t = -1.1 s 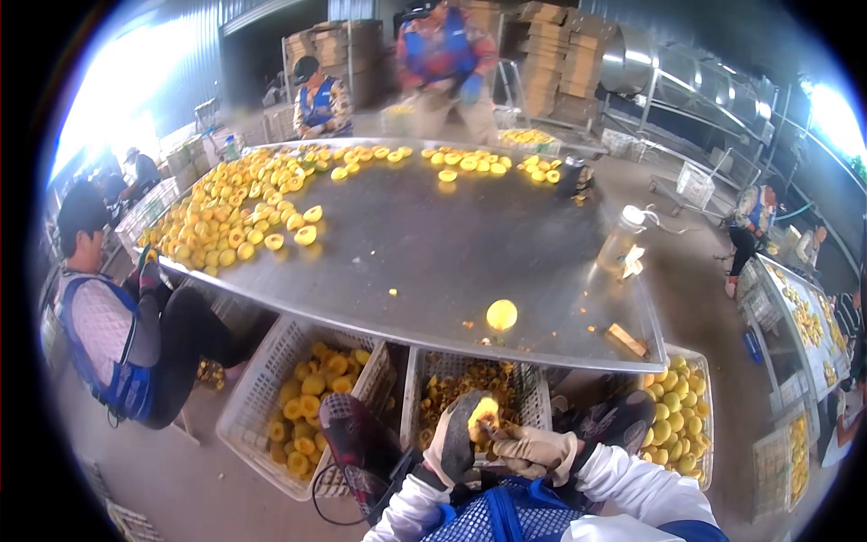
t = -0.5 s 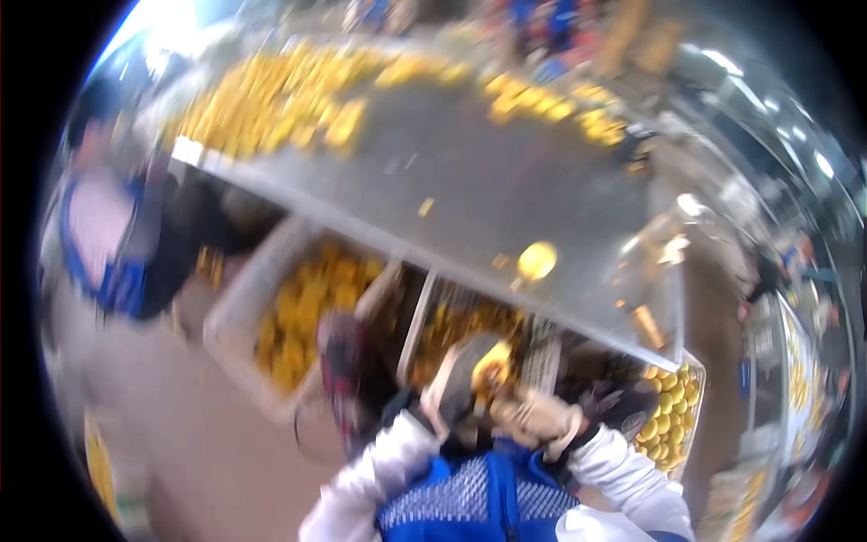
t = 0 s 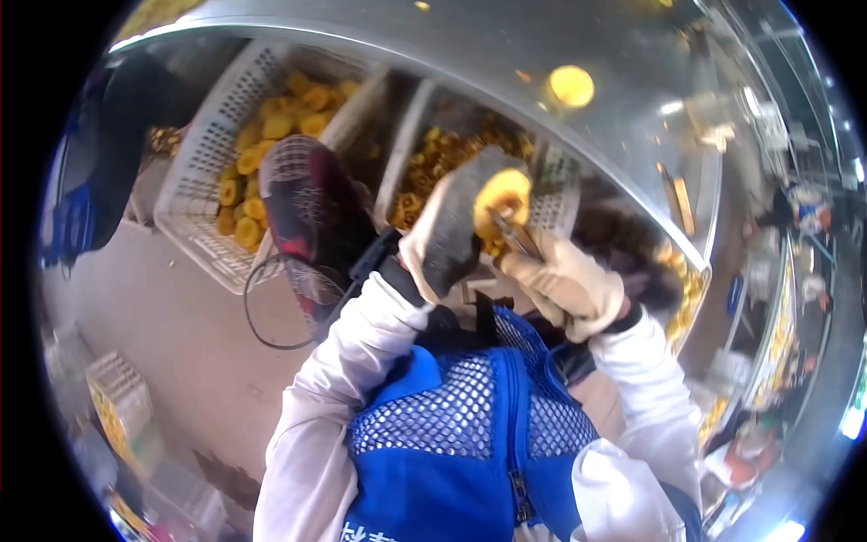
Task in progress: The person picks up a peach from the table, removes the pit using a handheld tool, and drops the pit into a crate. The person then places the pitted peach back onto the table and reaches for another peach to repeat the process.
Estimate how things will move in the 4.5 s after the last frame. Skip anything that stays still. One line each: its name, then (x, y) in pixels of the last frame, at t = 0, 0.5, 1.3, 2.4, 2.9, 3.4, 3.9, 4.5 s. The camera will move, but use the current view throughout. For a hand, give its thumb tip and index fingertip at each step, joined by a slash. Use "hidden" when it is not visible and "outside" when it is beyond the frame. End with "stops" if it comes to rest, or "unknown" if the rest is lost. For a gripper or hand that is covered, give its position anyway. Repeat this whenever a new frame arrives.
yellow peach half: (503, 202) (509, 223) (529, 229) (482, 226) (251, 115) hidden hidden hidden
yellow peach half: (570, 85) (570, 85) (570, 85) (570, 85) (570, 85) (578, 81) (564, 134) (524, 210)
metal pitting tool with wooden handle: (515, 236) (524, 247) (540, 260) (500, 234) (502, 228) (571, 235) (611, 212) (569, 177)
left hand: (513, 234)/(521, 181) (510, 238)/(536, 199) (541, 248)/(551, 197) (504, 253)/(495, 201) (271, 105)/(250, 64) (587, 91)/(581, 65) (600, 171)/(603, 122) (540, 227)/(566, 174)
right hand: (513, 267)/(499, 250) (526, 267)/(520, 276) (550, 268)/(526, 289) (514, 254)/(515, 242) (509, 242)/(505, 225) (569, 244)/(572, 227) (608, 233)/(596, 229) (562, 197)/(570, 172)

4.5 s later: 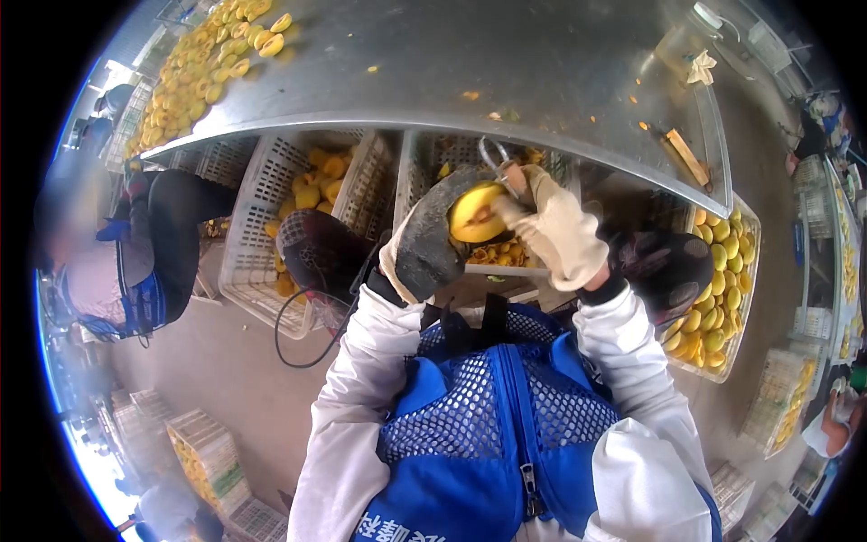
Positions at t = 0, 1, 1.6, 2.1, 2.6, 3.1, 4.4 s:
yellow peach half: (477, 213) (453, 191) (460, 205) (466, 205) (474, 213) (479, 229) (463, 226)
metal pitting tool with wooden handle: (507, 169) (488, 199) (477, 222) (484, 235) (485, 243) (494, 253) (482, 253)
left hand: (486, 223)/(487, 168) (466, 202)/(449, 158) (473, 214)/(471, 185) (461, 223)/(465, 204) (471, 235)/(477, 191) (469, 248)/(482, 202) (461, 255)/(463, 196)
right hand: (500, 189)/(512, 164) (492, 221)/(510, 189) (476, 246)/(488, 229) (482, 256)/(484, 227) (483, 269)/(488, 248) (482, 282)/(503, 274) (473, 269)/(481, 274)

